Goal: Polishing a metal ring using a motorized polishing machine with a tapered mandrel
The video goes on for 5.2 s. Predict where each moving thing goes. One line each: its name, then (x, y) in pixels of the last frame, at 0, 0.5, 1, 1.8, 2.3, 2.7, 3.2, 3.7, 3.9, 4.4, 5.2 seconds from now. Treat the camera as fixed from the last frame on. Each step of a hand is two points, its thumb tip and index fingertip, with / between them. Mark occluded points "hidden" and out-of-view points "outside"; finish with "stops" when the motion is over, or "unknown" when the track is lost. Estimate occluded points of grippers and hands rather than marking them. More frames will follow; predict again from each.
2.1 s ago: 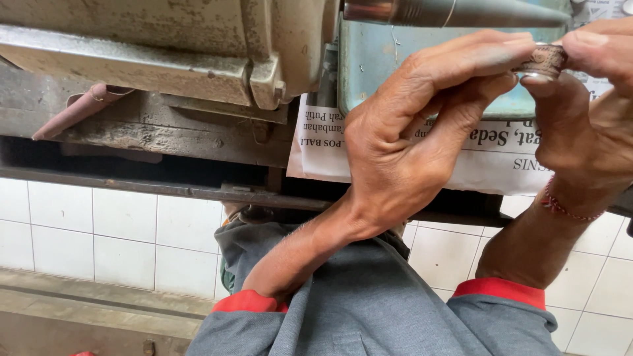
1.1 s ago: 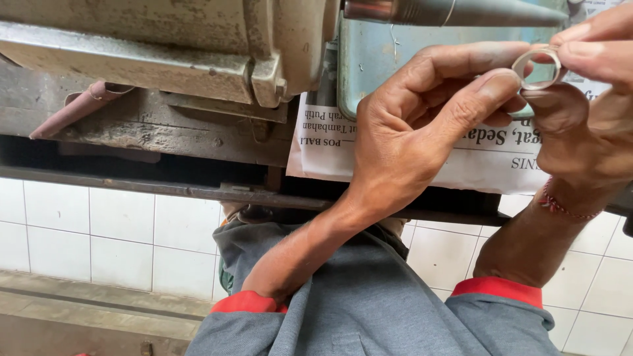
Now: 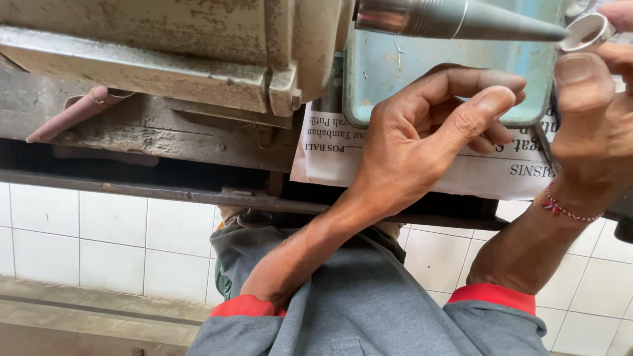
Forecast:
silver metal ring: (586, 33) (536, 28) (526, 29) (526, 28) (522, 32) (518, 31) (515, 30) stops
left hand: (499, 99)/(516, 88) (492, 101)/(512, 90) (486, 116)/(499, 106) (485, 161)/(497, 152) (486, 161)/(497, 151) (485, 160)/(496, 151) (486, 160)/(493, 153) (487, 160)/(497, 154) (485, 161)/(495, 155) (486, 161)/(495, 155) (483, 161)/(490, 154)
right hand: (585, 53)/(580, 44) (541, 50)/(552, 19) (523, 42)/(538, 12) (528, 38)/(543, 3) (517, 34)/(528, 9) (513, 34)/(506, 23) (509, 36)/(508, 19) (512, 38)/(508, 18) (509, 40)/(506, 20) (510, 35)/(504, 25) (502, 33)/(523, 7)

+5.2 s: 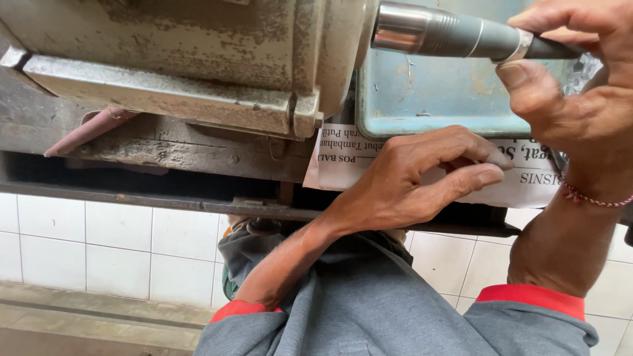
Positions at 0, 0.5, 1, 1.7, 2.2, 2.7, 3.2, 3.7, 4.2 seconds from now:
silver metal ring: (521, 44) (520, 44) (521, 43) (520, 41) outside (559, 108) (536, 99) stops
left hand: (494, 175)/(501, 168) (494, 176)/(498, 168) (492, 174)/(496, 170) (493, 176)/(498, 169) (500, 177)/(517, 167) (530, 131)/(543, 101) (510, 123)/(515, 80) (504, 121)/(515, 84) (503, 119)/(508, 86)
right hand: (511, 49)/(532, 23) (510, 50)/(530, 25) (516, 50)/(525, 29) (520, 49)/(524, 27) outside (565, 113)/(601, 81) (555, 95)/(573, 100) (558, 96)/(567, 98) (535, 97)/(561, 90)

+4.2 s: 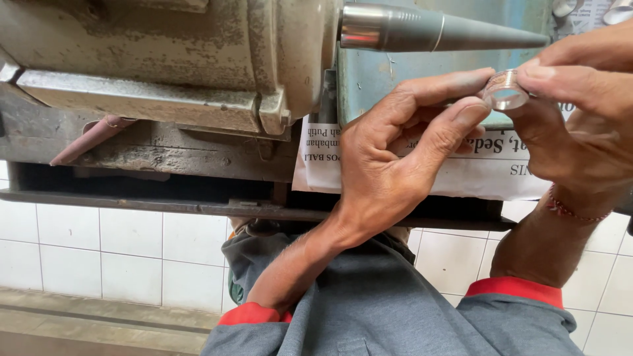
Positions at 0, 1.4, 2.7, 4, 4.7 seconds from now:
silver metal ring: (506, 91) (583, 55) (525, 38) (495, 34) (491, 36)
left hand: (474, 110)/(478, 78) (457, 163)/(466, 150) (447, 163)/(456, 149) (449, 162)/(457, 146) (453, 164)/(458, 149)
right hand: (511, 88)/(536, 80) (564, 60)/(609, 29) (523, 45)/(538, 18) (491, 47)/(501, 20) (486, 47)/(494, 23)

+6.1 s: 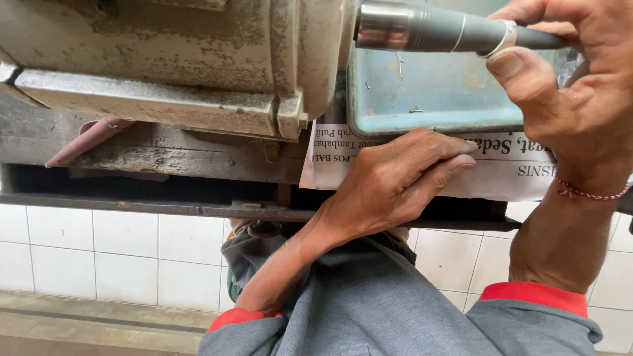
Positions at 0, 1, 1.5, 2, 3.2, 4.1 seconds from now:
silver metal ring: (505, 38) (504, 38) (506, 37) (506, 36) (523, 41) (538, 105)
left hand: (465, 165)/(470, 150) (465, 166)/(469, 153) (465, 167)/(467, 154) (463, 166)/(470, 152) (465, 166)/(470, 151) (513, 132)/(525, 89)
right hand: (493, 42)/(490, 42) (496, 45)/(496, 35) (495, 47)/(520, 21) (498, 44)/(516, 22) (521, 48)/(530, 30) (542, 108)/(573, 80)

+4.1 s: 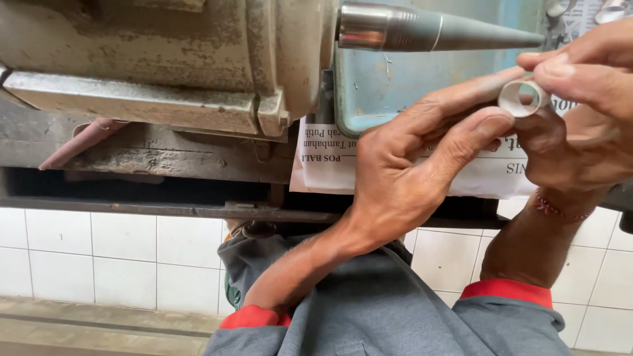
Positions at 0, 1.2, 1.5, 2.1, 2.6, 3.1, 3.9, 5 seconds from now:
silver metal ring: (522, 97) (510, 91) (514, 92) (513, 92) (500, 101) (534, 88) (551, 37) (499, 34)
left hand: (498, 124)/(509, 81) (476, 118)/(491, 90) (481, 120)/(494, 91) (482, 122)/(490, 92) (473, 111)/(483, 82) (486, 130)/(501, 110) (442, 168)/(453, 145) (443, 166)/(454, 148)
right hand: (528, 101)/(557, 73) (524, 87)/(529, 79) (525, 86)/(532, 79) (519, 86)/(536, 78) (503, 113)/(520, 81) (524, 84)/(556, 68) (551, 51)/(561, 42) (495, 38)/(505, 16)

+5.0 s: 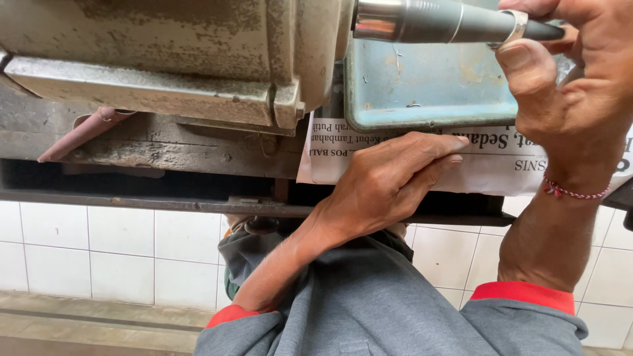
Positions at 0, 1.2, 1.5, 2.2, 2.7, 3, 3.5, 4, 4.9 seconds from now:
right hand: (511, 32)/(521, 10) (517, 31)/(511, 18) (516, 29)/(508, 17) (507, 31)/(502, 19) (511, 32)/(504, 12) (512, 33)/(501, 16) (515, 33)/(511, 14) (516, 32)/(511, 18) (517, 36)/(517, 14)

